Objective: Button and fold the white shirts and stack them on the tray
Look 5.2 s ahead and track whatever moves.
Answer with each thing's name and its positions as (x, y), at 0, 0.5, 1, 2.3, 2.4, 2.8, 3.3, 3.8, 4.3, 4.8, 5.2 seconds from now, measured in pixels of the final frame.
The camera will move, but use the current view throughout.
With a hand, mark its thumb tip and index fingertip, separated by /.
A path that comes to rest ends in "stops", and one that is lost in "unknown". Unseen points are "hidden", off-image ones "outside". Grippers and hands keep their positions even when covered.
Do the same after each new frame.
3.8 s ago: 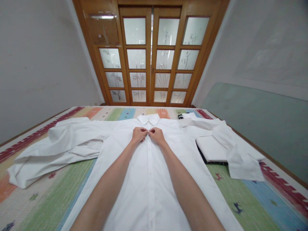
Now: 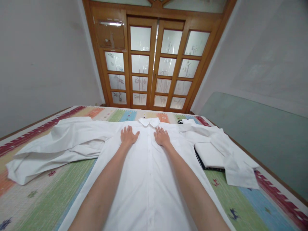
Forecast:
left hand: (138, 132)/(131, 127) (136, 133)/(139, 127) (142, 131)/(142, 126) (141, 130)/(141, 126) (139, 130)/(140, 126) (133, 140)/(134, 135) (142, 149)/(147, 151) (148, 151)/(151, 152) (147, 151)/(149, 150) (148, 152)/(147, 147) (149, 152)/(146, 150)
right hand: (155, 133)/(156, 129) (158, 135)/(163, 127) (158, 133)/(160, 125) (159, 136)/(162, 131) (158, 139)/(163, 133) (160, 141)/(162, 136) (149, 151)/(151, 151) (153, 149)/(151, 151) (152, 150)/(152, 154) stops

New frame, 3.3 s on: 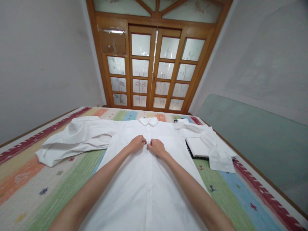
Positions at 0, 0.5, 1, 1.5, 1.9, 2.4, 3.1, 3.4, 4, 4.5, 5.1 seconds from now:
left hand: (142, 143)/(146, 145) (147, 145)/(150, 145) stops

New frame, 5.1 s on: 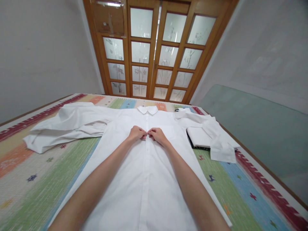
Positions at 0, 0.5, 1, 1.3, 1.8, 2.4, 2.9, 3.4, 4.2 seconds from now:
left hand: (146, 135)/(146, 135) (146, 133)/(146, 135) (145, 133)/(146, 136) (145, 133)/(145, 135) (145, 132)/(144, 134) (144, 132)/(144, 132) (145, 135)/(149, 133) (145, 139)/(148, 133) (123, 153)/(120, 139)
right hand: (150, 134)/(147, 135) (148, 135)/(148, 135) (149, 134)/(149, 136) (149, 134)/(148, 135) (149, 133)/(148, 134) (150, 132)/(148, 132) (147, 137)/(146, 138) (147, 153)/(145, 151) (145, 194)/(139, 182)

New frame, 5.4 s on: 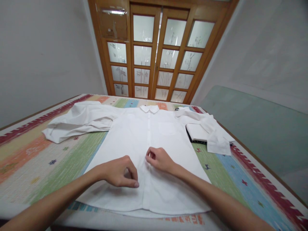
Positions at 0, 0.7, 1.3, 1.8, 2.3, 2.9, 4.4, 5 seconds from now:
left hand: (140, 180)/(138, 183) (147, 146)/(149, 146) (148, 144)/(149, 144) (147, 143)/(148, 143) (149, 144)/(148, 143) (150, 144)/(148, 146) (146, 144)/(147, 146) (147, 144)/(146, 144)
right hand: (147, 158)/(147, 159) (152, 146)/(152, 147) (152, 145)/(151, 146) (151, 145)/(150, 145) (151, 143)/(151, 145) (151, 143)/(149, 145) stops

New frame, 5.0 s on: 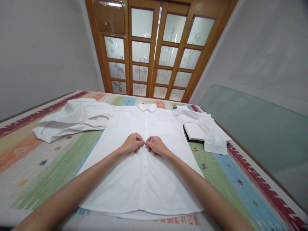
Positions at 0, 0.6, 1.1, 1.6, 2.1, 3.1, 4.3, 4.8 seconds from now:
left hand: (144, 143)/(142, 144) (145, 143)/(143, 144) (142, 147)/(145, 143) (127, 176)/(137, 159) (131, 170)/(134, 170) (143, 169)/(144, 169) (141, 170)/(142, 173) (141, 171)/(141, 174)
right hand: (146, 144)/(146, 145) (147, 143)/(147, 145) (147, 155)/(144, 152) (142, 175)/(145, 174) (146, 167)/(146, 170) (147, 168)/(147, 172) stops

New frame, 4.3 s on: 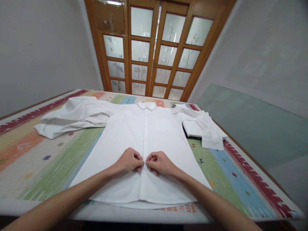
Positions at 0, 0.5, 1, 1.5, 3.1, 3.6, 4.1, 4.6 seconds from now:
left hand: (142, 165)/(143, 167) (142, 165)/(142, 167) (141, 161)/(137, 164) (133, 146)/(134, 137) unknown
right hand: (148, 165)/(147, 166) (147, 164)/(148, 165) (146, 164)/(146, 164) (144, 172)/(139, 159) (143, 190)/(137, 163) (143, 197)/(131, 179) (142, 201)/(131, 195) (143, 197)/(131, 191)

